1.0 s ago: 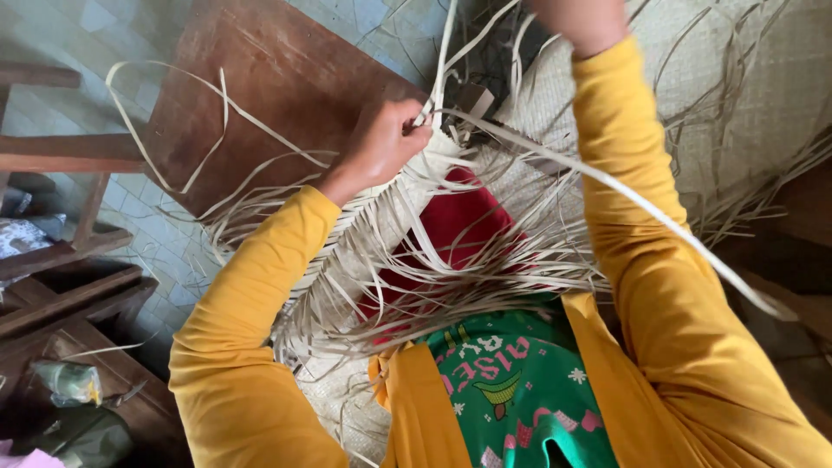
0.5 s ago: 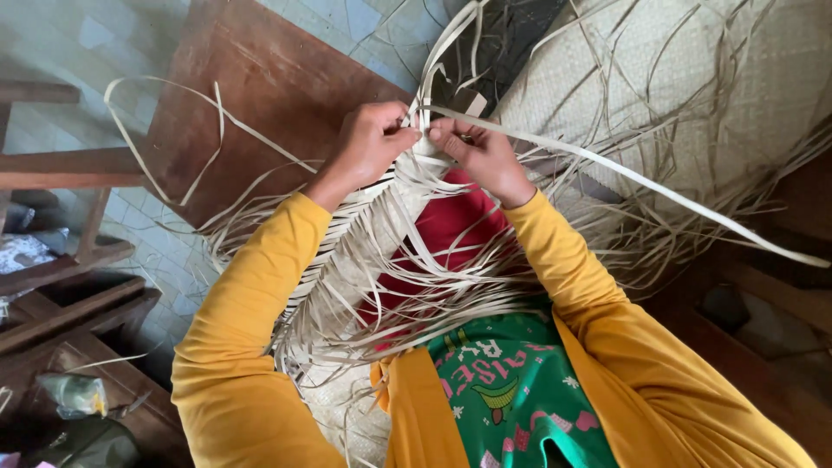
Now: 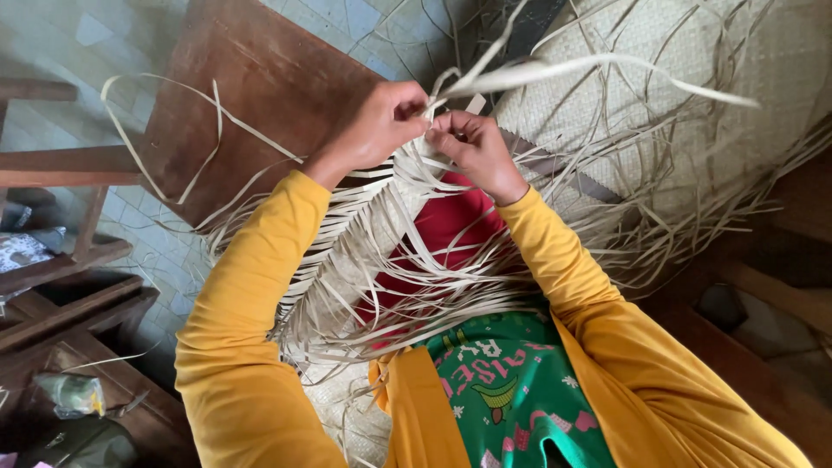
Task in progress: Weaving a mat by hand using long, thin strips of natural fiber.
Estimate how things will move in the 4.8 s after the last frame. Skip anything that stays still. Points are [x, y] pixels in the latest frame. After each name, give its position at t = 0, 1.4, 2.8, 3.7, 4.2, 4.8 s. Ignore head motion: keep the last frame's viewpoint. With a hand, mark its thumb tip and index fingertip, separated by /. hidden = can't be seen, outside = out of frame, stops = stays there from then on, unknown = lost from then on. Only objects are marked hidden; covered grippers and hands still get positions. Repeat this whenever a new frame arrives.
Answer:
partly woven fiber mat: [374, 231] [370, 235] [364, 235] [359, 242] [363, 245] [355, 251]
long pale fiber strip: [591, 60] [492, 131] [481, 141] [468, 162] [469, 160] [501, 129]
left hand: [430, 124]/[422, 126] [390, 143]/[389, 146] [365, 125]/[374, 135] [375, 132]/[381, 134] [386, 136]/[394, 136] [387, 146]/[395, 151]
right hand: [430, 133]/[429, 138] [413, 124]/[427, 120] [404, 119]/[420, 130] [415, 145]/[425, 147] [398, 161]/[392, 167] [418, 108]/[409, 126]

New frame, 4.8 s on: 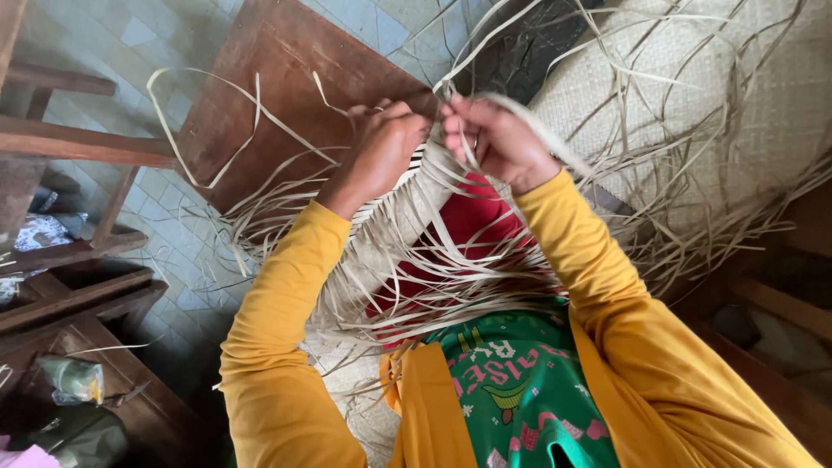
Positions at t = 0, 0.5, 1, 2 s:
long pale fiber strip: [530, 121] [451, 45] [527, 77] [508, 71]
right hand: [454, 97]/[445, 114] [444, 113]/[460, 130] [430, 106]/[436, 107] [447, 140]/[454, 125]

